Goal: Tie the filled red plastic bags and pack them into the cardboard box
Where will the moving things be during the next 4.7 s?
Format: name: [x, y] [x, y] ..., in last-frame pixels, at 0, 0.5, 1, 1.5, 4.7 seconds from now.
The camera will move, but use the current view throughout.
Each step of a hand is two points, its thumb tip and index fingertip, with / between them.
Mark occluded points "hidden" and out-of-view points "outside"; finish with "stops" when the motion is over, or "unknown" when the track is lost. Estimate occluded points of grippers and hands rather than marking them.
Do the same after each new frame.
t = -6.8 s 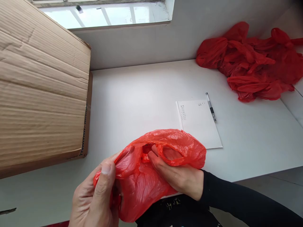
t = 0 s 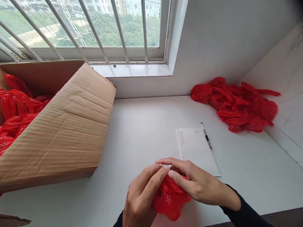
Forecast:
filled red plastic bag: [170, 197] [171, 187] [168, 183] [167, 180] hidden
left hand: [159, 182]/[169, 172] [148, 181]/[156, 165] [142, 187]/[149, 182] [139, 202]/[146, 187] unknown
right hand: [169, 172]/[158, 171] [181, 154]/[181, 162] [185, 153]/[181, 162] [193, 151]/[189, 154] unknown

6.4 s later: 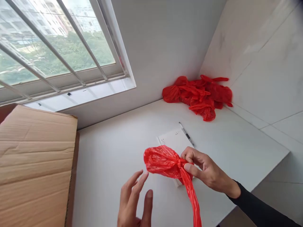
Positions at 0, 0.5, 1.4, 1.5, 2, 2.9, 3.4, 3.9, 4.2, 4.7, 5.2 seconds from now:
filled red plastic bag: [167, 163] [158, 207] [157, 205] [157, 203] [152, 200] [151, 199] [149, 198] [151, 215] [147, 209] [143, 206] [142, 208]
left hand: [151, 194]/[151, 175] [153, 201]/[154, 188] [152, 202]/[153, 200] [149, 203]/[151, 202] [148, 206]/[150, 202] [129, 213]/[130, 206] [122, 220]/[123, 220] [137, 225]/[130, 215] [143, 226]/[133, 223] [136, 221]/outside unknown
right hand: [186, 164]/[195, 168] [170, 186]/[170, 188] [171, 200]/[173, 204] [175, 200]/[177, 203] [164, 198]/[161, 193] [176, 178]/[175, 180] [182, 183]/[182, 173] [161, 218]/[155, 224] [164, 206]/[157, 206] [161, 208]/[146, 190] [161, 217]/[157, 218]

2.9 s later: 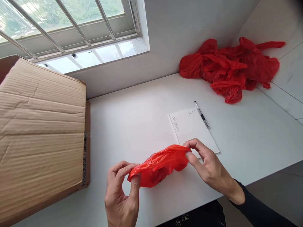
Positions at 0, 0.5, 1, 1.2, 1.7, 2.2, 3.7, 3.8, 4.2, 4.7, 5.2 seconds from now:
filled red plastic bag: [159, 166] [158, 165] [160, 179] [155, 173] [151, 170] [151, 172] [150, 180] [150, 180] [146, 177] [146, 179] [146, 184]
left hand: [136, 173]/[138, 168] [131, 179]/[131, 178] [145, 184]/[138, 176] [151, 186]/[141, 182] [145, 181]/[134, 192] unknown
right hand: [187, 152]/[185, 153] [196, 157]/[198, 147] [170, 183]/[162, 187] [172, 173]/[164, 172] [169, 175]/[156, 158] [171, 183]/[167, 183] [174, 181]/[170, 185] [171, 175]/[168, 181] [170, 176]/[157, 167] [166, 172]/[159, 171] [169, 179]/[172, 186]

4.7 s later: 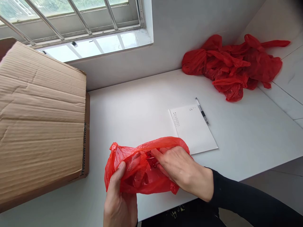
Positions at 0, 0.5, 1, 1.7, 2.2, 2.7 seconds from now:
left hand: [125, 162]/[127, 159] [125, 163]/[128, 161] [128, 163]/[132, 162] [128, 164]/[131, 159] [130, 169]/[136, 168] [128, 175]/[131, 172]
right hand: [165, 164]/[157, 163] [168, 170]/[170, 177] unknown

